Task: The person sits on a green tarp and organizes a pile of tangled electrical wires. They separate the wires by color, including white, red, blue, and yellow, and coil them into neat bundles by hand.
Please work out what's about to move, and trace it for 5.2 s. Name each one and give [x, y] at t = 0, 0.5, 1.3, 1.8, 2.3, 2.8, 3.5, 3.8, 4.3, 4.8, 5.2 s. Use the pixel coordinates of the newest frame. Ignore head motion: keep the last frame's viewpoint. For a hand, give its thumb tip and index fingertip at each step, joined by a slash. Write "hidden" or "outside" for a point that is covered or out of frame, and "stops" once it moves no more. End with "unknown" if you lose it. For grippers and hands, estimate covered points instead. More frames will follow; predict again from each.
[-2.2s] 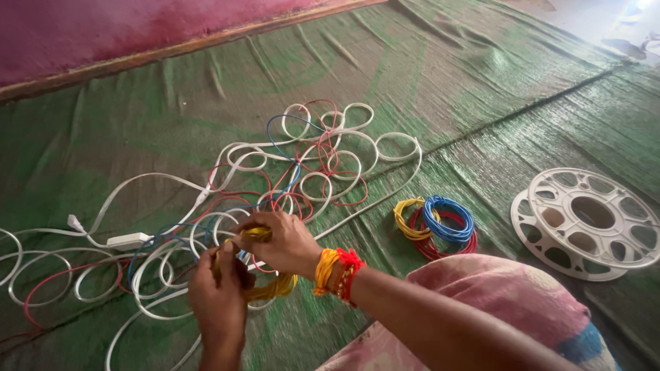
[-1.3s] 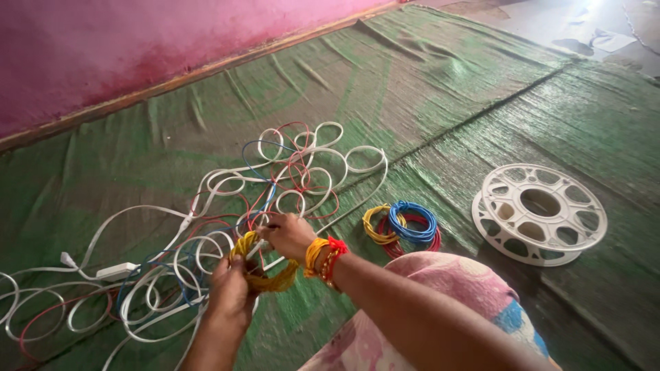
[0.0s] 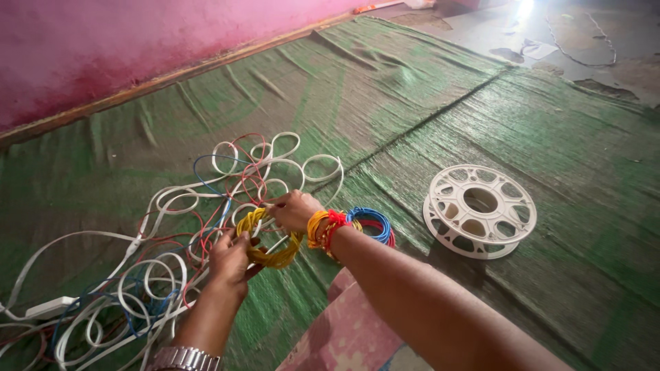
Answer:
large yellow wire coil: [268, 238] [277, 234] [298, 224] [309, 220] [322, 215] [328, 217] [343, 215] [352, 214] [366, 212] stops
left hand: [246, 233]/[248, 227] [254, 229]/[256, 224] [277, 220]/[274, 210] [288, 216]/[287, 208] [301, 211]/[298, 205] [309, 212]/[304, 205] [324, 210]/[321, 202] [332, 212]/[328, 199] [346, 210]/[343, 198] [348, 211]/[343, 202] [346, 215]/[341, 205]
right hand: [267, 208]/[271, 214] [276, 206]/[287, 212] [302, 197]/[304, 204] [313, 194]/[317, 202] [327, 190]/[332, 197] [334, 192]/[341, 199] [350, 191]/[358, 201] [361, 189]/[368, 200] [374, 188]/[383, 199] stops

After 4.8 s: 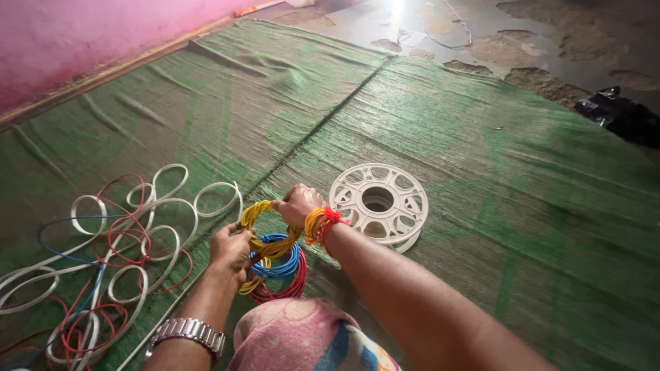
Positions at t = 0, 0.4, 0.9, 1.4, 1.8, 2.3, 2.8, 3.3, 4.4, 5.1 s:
large yellow wire coil: [269, 229] [269, 231] [271, 231] [273, 231] [275, 232] [277, 237] [279, 239] stops
left hand: [250, 232]/[245, 222] [250, 236]/[244, 226] [252, 235]/[247, 224] [256, 234]/[251, 224] [255, 234]/[252, 224] [258, 237]/[254, 226] [262, 240]/[256, 225] [259, 243]/[254, 231] [262, 247]/[251, 241] [264, 249]/[249, 245]
right hand: [271, 203]/[284, 207] [269, 206]/[285, 212] [275, 205]/[291, 213] [276, 206]/[294, 213] [279, 207]/[296, 215] [281, 212]/[298, 218] [283, 217]/[301, 226] [282, 222]/[296, 228] [284, 228]/[290, 225] [287, 227]/[293, 215]

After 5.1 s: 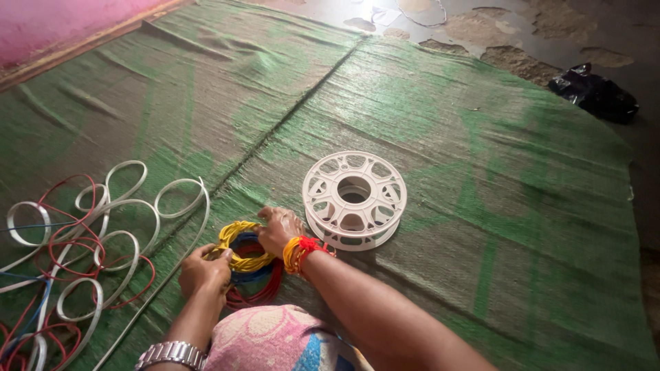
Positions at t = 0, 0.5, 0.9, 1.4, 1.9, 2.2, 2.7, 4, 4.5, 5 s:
left hand: [230, 252]/[214, 249] [225, 258]/[210, 253] [221, 261]/[214, 251] [197, 257]/[183, 245] [149, 266]/[134, 257] [115, 279]/[102, 270] [80, 304]/[66, 298] [23, 362]/[4, 356] [25, 368]/[1, 360] outside
right hand: [254, 228]/[261, 214] [242, 233]/[246, 217] [229, 247]/[236, 235] [200, 251]/[210, 234] [166, 250]/[175, 239] [151, 251]/[153, 240] [107, 278]/[115, 259] [38, 339]/[57, 316] [42, 350]/[48, 330] outside/[10, 341]

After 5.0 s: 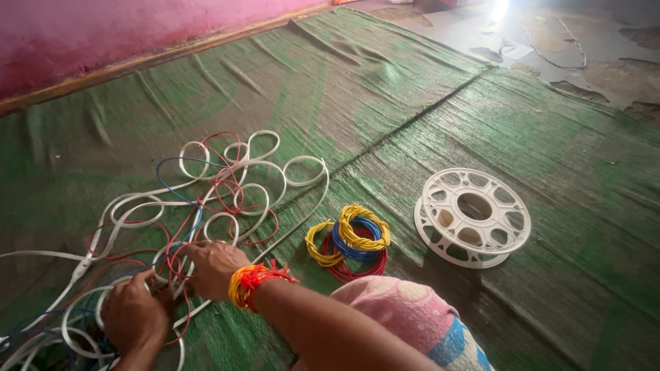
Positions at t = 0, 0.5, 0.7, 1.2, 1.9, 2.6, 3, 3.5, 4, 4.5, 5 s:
long loose blue wire: [192, 229] [192, 229] [192, 229] [192, 229] [192, 229] [199, 214] [188, 198] [202, 202] [197, 196] [169, 214] [158, 219]
left hand: [170, 287]/[150, 273] [159, 289]/[140, 270] [153, 297]/[120, 281] [159, 287]/[117, 268] [197, 241]/[190, 220] [198, 225]/[199, 225] [178, 203]/[174, 212] [200, 244]/[202, 234] [194, 275]/[190, 276] [145, 262]/[168, 270] [146, 232]/[165, 236]
right hand: [189, 285]/[186, 252] [193, 294]/[180, 256] [190, 293]/[191, 275] [193, 291]/[200, 271] [208, 288]/[205, 267] [212, 273]/[214, 269] [207, 228]/[207, 209] [201, 216]/[203, 206] [195, 198]/[195, 188] [168, 234]/[163, 232] [157, 266]/[176, 256]

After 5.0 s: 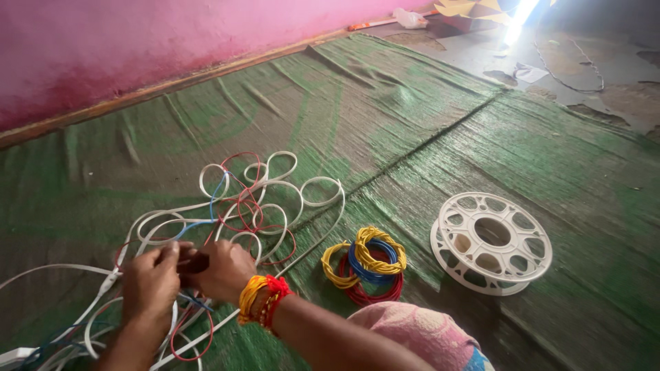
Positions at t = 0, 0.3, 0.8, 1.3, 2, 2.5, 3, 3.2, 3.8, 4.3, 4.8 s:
long loose blue wire: [186, 233] [197, 246] [216, 261] [175, 253] [173, 252] [163, 269] [151, 261] [160, 260] [172, 291] [173, 297] [168, 294]
left hand: [173, 245]/[190, 249] [189, 259]/[198, 255] [215, 301]/[223, 293] [138, 238]/[156, 237] [55, 292]/[100, 279] [79, 275]/[101, 275] [126, 254]/[148, 249] [130, 279]/[136, 272] [147, 308]/[163, 299] [181, 318]/[192, 297] [179, 320]/[192, 310]
right hand: [182, 279]/[200, 269] [217, 215]/[203, 234] [221, 223]/[210, 222] [203, 266]/[190, 268] [227, 236]/[220, 234] [230, 243]/[217, 231] [183, 275]/[178, 265] [185, 262]/[186, 257] [175, 280]/[172, 278] [181, 267]/[177, 265] [189, 258]/[189, 256]

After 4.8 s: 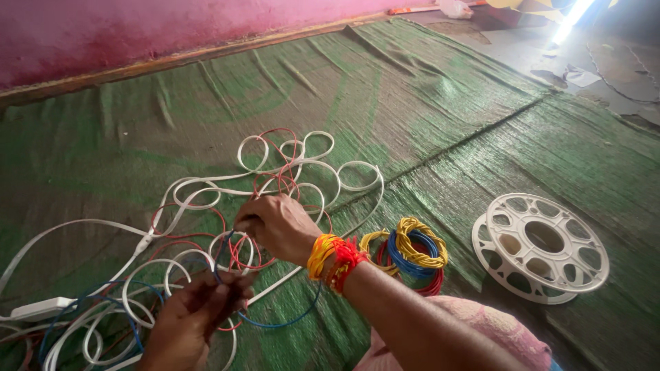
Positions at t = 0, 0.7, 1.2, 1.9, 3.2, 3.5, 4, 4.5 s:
long loose blue wire: [217, 260] [199, 244] [180, 240] [188, 283] [173, 258] [172, 221] [185, 226] [186, 233]
left hand: [221, 287]/[233, 279] [184, 282]/[209, 259] [136, 275]/[145, 257] [161, 279]/[168, 263] [123, 273]/[153, 276] [149, 288]/[169, 281] [175, 291]/[190, 275] [198, 287]/[196, 291]
right hand: [240, 226]/[239, 224] [247, 222]/[242, 218] [244, 264]/[220, 233] [224, 285]/[214, 282] [237, 252]/[222, 236] [241, 230]/[228, 214] [250, 215]/[241, 208] [252, 211]/[242, 206]

